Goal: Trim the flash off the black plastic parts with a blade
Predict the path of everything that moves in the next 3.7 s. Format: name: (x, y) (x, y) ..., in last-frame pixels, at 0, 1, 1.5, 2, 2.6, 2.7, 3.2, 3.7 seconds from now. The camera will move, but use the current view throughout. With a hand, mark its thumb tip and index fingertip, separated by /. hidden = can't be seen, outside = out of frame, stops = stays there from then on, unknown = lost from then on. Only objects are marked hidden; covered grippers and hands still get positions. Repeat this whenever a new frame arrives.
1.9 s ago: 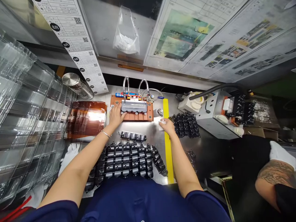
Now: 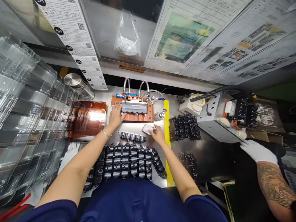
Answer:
small grey wiping pad: (148, 129) (164, 117) (154, 114) (138, 113) (141, 130) (138, 127) stops
black plastic part: (134, 108) (134, 108) (134, 108) (134, 108) (135, 107) (136, 107) (134, 134) (42, 200)
left hand: (127, 112)/(122, 105) (127, 112)/(123, 105) (126, 112)/(122, 105) (125, 112)/(122, 105) (124, 108)/(120, 104) (123, 105)/(121, 106) (121, 141)/(122, 133) outside
right hand: (150, 131)/(151, 126) (161, 119)/(162, 115) (149, 114)/(151, 111) (134, 115)/(134, 110) (141, 131)/(142, 125) (144, 120)/(146, 116) (149, 137)/(147, 129) (115, 186)/(109, 171)

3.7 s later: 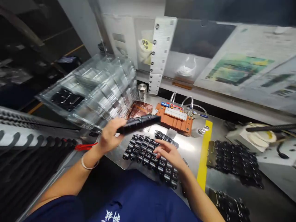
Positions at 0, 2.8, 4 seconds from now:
amber film strip: hidden (140, 124) (148, 126)
left hand: (124, 131)/(127, 125) (136, 126)/(137, 125) (148, 133)/(150, 135)
right hand: (156, 151)/(152, 142) outside (148, 134)/(146, 133)

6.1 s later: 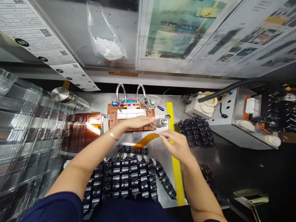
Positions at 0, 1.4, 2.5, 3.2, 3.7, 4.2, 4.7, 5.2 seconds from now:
black plastic part: (133, 150) (133, 150) (130, 147) (133, 116) (133, 116) (132, 129) (109, 181) (34, 166)
amber film strip: (148, 139) (131, 115) (131, 115) hidden hidden hidden hidden hidden
right hand: (160, 136)/(157, 137) (144, 116)/(146, 119) (138, 152)/(140, 146) (142, 124)/(141, 120) (161, 106)/(160, 107) (142, 136)/(147, 123) outside/(86, 220) (76, 170)/(74, 157)

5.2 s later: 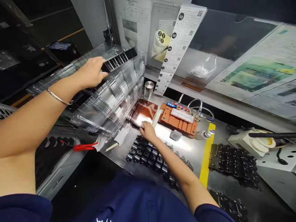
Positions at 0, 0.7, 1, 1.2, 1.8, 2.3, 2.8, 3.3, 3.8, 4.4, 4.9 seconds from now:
black plastic part: (151, 109) (121, 67) (121, 67) (121, 67) (121, 67) (121, 67) hidden hidden hidden hidden hidden
amber film strip: hidden (136, 123) (138, 121) (142, 119) (147, 130) (177, 133) (201, 142) (203, 133) (187, 120) (184, 115) (184, 116)
right hand: (141, 129)/(141, 122) (138, 126)/(138, 126) (137, 128)/(138, 129) (136, 130)/(136, 127) (148, 134)/(146, 139) (188, 137)/(186, 139) (207, 150)/(201, 148) (210, 139)/(205, 139) (198, 126)/(199, 127) (192, 122)/(194, 123) (191, 122)/(194, 124)

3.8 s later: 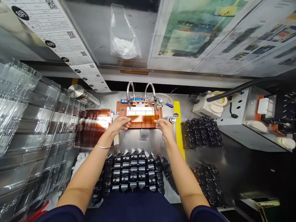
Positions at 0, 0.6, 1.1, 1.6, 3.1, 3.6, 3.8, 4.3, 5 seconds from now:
black plastic part: (169, 175) (169, 175) (169, 175) (171, 177) (141, 114) (140, 149) (136, 166) hidden outside
amber film strip: (142, 120) (139, 113) (140, 113) (139, 114) hidden hidden hidden hidden hidden
left hand: (131, 120)/(129, 121) (127, 114)/(124, 115) (128, 114)/(124, 115) (124, 121)/(123, 121) (131, 116)/(131, 112) (126, 157)/(127, 151) (114, 184)/(122, 184) unknown
right hand: (157, 120)/(158, 120) (152, 115)/(154, 117) (151, 115)/(154, 116) (164, 165)/(167, 155) (163, 107)/(163, 104) (154, 151)/(150, 143) (122, 196)/(118, 183) (109, 181)/(107, 174) (87, 155)/(89, 146)

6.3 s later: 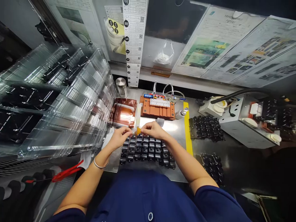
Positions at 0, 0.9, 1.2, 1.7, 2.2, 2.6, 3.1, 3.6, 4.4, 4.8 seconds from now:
amber film strip: (138, 131) (183, 125) (181, 120) (165, 109) (160, 104) stops
left hand: (130, 130)/(130, 132) (181, 103)/(182, 103) (189, 105)/(189, 105) (157, 108)/(154, 109) (151, 103)/(150, 103) stops
right hand: (142, 129)/(143, 132) (190, 128)/(186, 129) (188, 122)/(185, 123) (176, 109)/(177, 110) (169, 106)/(172, 107) (170, 107)/(172, 107) (169, 107)/(172, 110) (174, 119)/(174, 122) (169, 106)/(171, 108) (169, 106)/(171, 108)

